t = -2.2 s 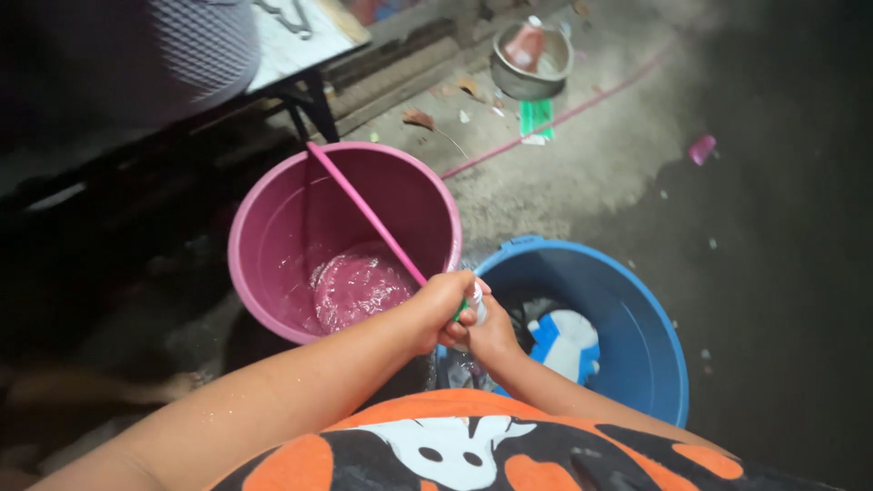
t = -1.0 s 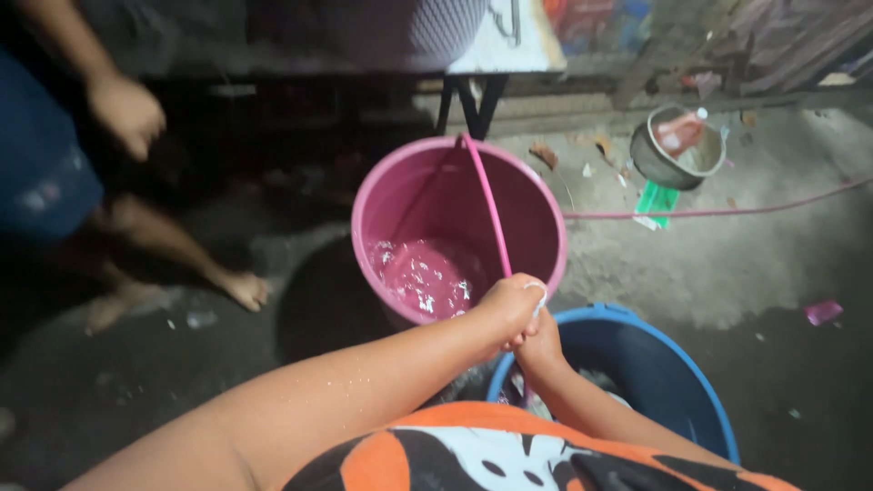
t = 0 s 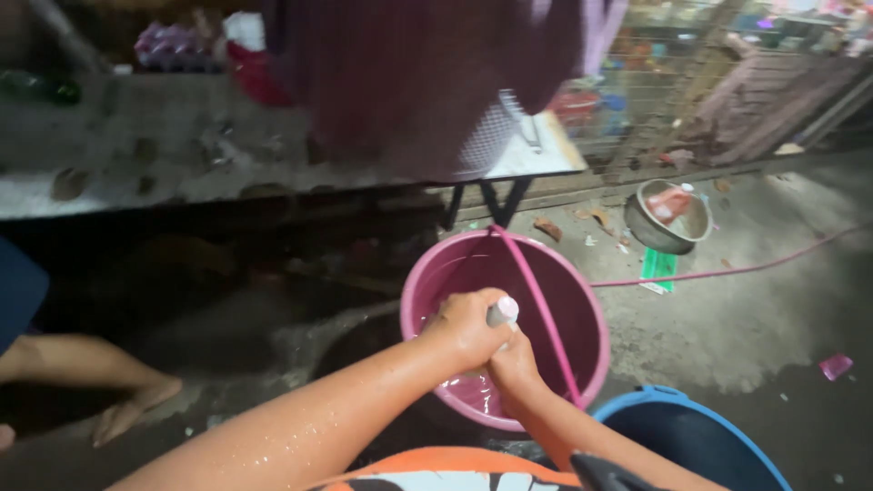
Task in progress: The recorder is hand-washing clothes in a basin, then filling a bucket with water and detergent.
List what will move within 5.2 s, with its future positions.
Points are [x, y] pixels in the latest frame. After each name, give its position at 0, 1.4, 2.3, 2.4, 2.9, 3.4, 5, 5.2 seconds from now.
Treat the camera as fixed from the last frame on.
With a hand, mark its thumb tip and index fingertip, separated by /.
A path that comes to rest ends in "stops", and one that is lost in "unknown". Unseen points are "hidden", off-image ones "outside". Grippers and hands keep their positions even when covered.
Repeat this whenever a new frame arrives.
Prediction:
small white bleach bottle with yellow and blue label: [502, 316] [127, 98] outside outside outside outside outside outside
green bottle cap: hidden [68, 42] outside outside outside outside outside outside
left hand: [509, 328]/[507, 301] [97, 25]/[90, 24] outside outside outside outside outside outside
right hand: [477, 334]/[479, 322] [117, 112]/[131, 99] outside/[3, 1] outside outside outside outside outside

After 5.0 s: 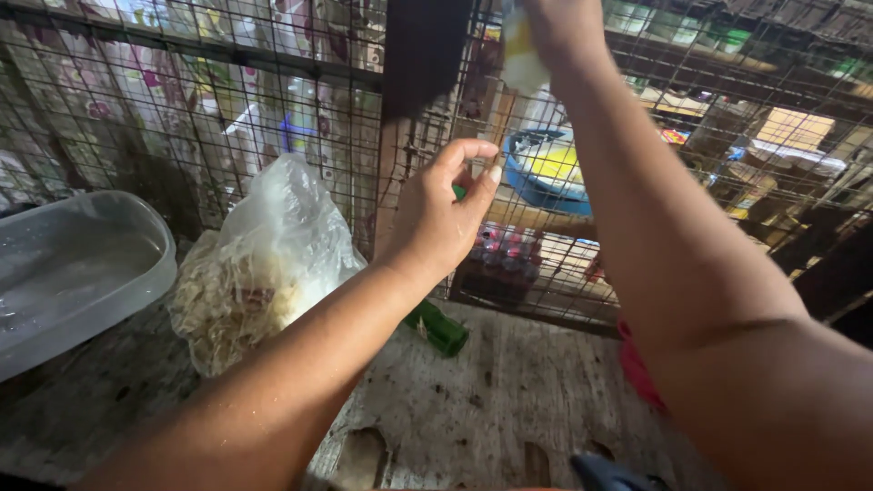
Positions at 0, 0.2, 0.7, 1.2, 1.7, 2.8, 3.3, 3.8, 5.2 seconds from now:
small white bleach bottle with yellow and blue label: [521, 44] [522, 38] [533, 153] [724, 386] outside outside outside outside outside
green bottle cap: [458, 191] [462, 194] [453, 214] [677, 371] outside hidden hidden hidden hidden
left hand: [499, 170]/[493, 149] [500, 174]/[496, 154] [495, 193]/[488, 172] [762, 382]/[762, 320] unknown
right hand: outside outside [506, 166]/[546, 143] [668, 405]/[747, 371] outside outside outside outside outside

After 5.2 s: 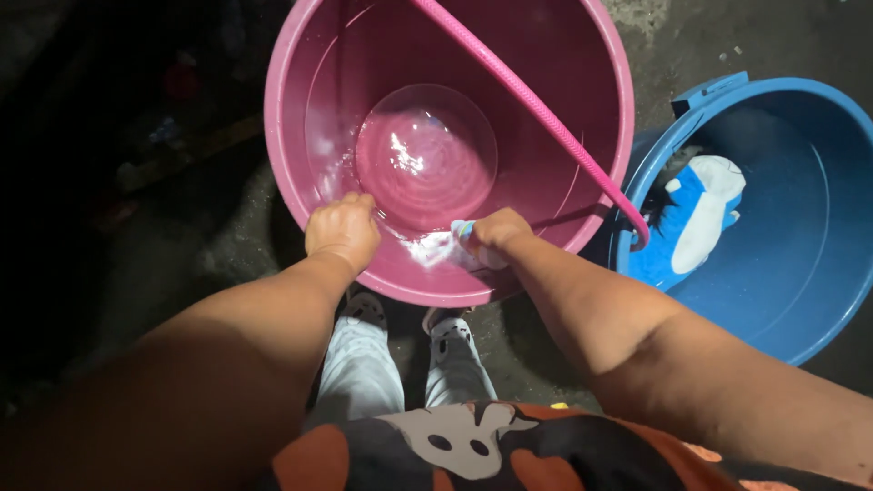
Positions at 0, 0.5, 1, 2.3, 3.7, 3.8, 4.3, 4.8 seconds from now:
small white bleach bottle with yellow and blue label: [471, 239] [464, 229] [449, 238] [448, 245] [479, 253] [482, 254] [497, 227] [477, 244]
left hand: [369, 217]/[368, 212] [369, 217]/[368, 212] [369, 218]/[370, 212] [376, 214]/[379, 194] [350, 261]/[347, 251] [359, 245]/[359, 236] [401, 208]/[421, 202] [427, 210]/[429, 245]
right hand: [469, 245]/[485, 239] [464, 213]/[453, 231] [434, 230]/[432, 238] [439, 234]/[433, 237] [465, 248]/[470, 238] [468, 247]/[471, 237] [492, 208]/[484, 219] [475, 218]/[461, 231]

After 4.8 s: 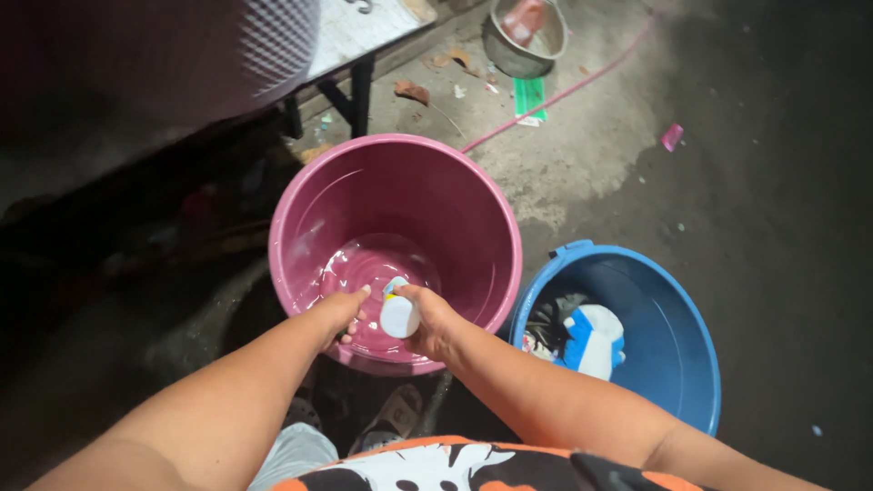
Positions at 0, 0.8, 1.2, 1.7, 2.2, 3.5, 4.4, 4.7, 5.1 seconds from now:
small white bleach bottle with yellow and blue label: [398, 308] [255, 338] outside outside outside outside [133, 440] outside outside
pink garden hose: [559, 95] [559, 95] [559, 95] hidden hidden [240, 406] [127, 366] [127, 366] [193, 426]
left hand: [367, 289]/[364, 319] [237, 332]/[249, 338] outside outside outside outside [157, 451]/[136, 414] outside outside
right hand: [398, 286]/[388, 299] [244, 369]/[256, 338] outside outside outside [76, 349]/[105, 331] [240, 358]/[238, 356] [240, 431]/[240, 422] outside/[185, 483]

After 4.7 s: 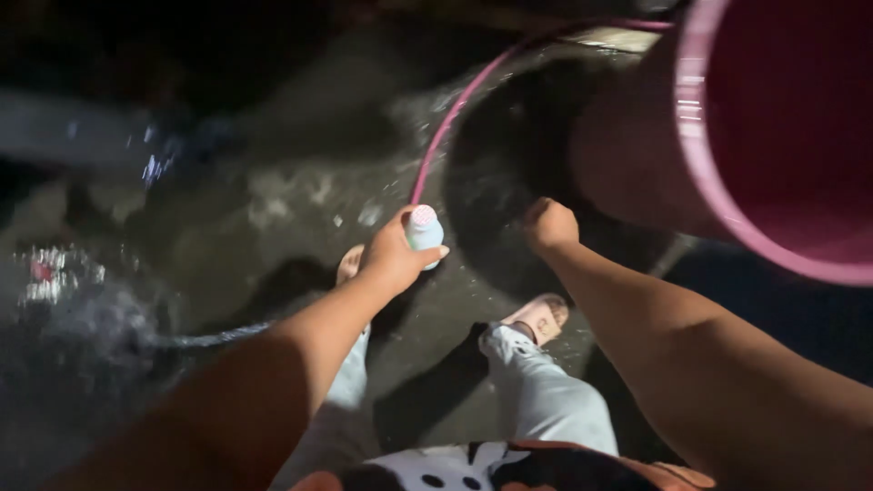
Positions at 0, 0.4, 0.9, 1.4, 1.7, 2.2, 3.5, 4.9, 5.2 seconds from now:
small white bleach bottle with yellow and blue label: [424, 236] [358, 269] [451, 173] [344, 265] [486, 195] [866, 157] outside outside outside
pink garden hose: [450, 116] [484, 201] [696, 227] [456, 140] [510, 133] outside outside outside outside
left hand: [440, 251]/[419, 212] [381, 274]/[353, 251] [480, 193]/[446, 148] [377, 266]/[342, 239] [511, 225]/[488, 172] [869, 213]/outside outside outside outside
right hand: [521, 228]/[523, 220] [454, 264]/[441, 246] [529, 223]/[524, 198] [368, 169]/[362, 143] [583, 45]/[567, 68] outside outside outside outside

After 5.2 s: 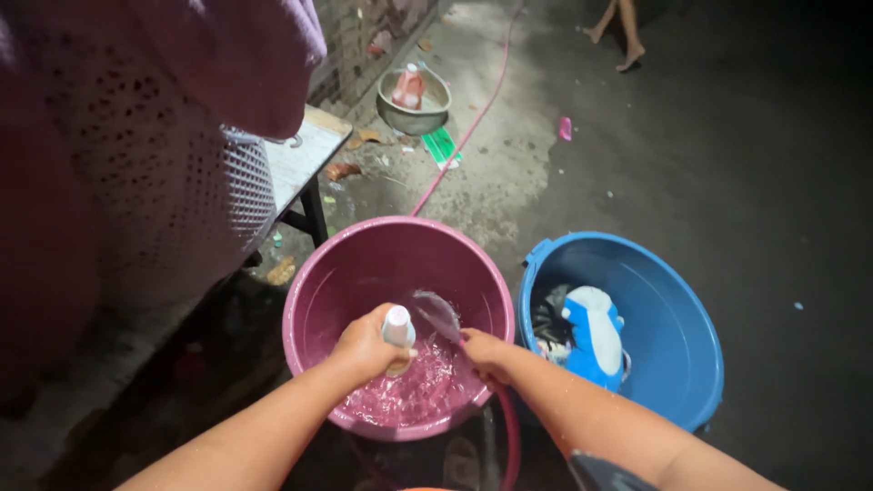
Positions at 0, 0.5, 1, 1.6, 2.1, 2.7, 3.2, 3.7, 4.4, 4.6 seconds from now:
small white bleach bottle with yellow and blue label: [397, 336] [415, 329] [409, 322] [407, 328] [409, 339] [415, 355] [415, 360] [414, 366] stops
pink garden hose: [511, 430] [561, 398] [574, 382] [582, 384] [567, 393] [560, 409] [550, 404] [550, 403] [545, 399] [542, 400]
left hand: [415, 356]/[404, 318] [436, 348]/[413, 312] [432, 339]/[407, 309] [430, 344]/[403, 315] [431, 355]/[403, 326] [435, 370]/[411, 342] [435, 376]/[412, 348] [435, 380]/[412, 354] stops
right hand: [464, 342]/[456, 331] [504, 328]/[498, 319] [515, 329]/[505, 318] [528, 338]/[512, 327] [519, 342]/[506, 327] [508, 344]/[498, 325] [498, 342]/[499, 326] [499, 347]/[495, 332] [495, 345]/[490, 331] [492, 344]/[487, 331]

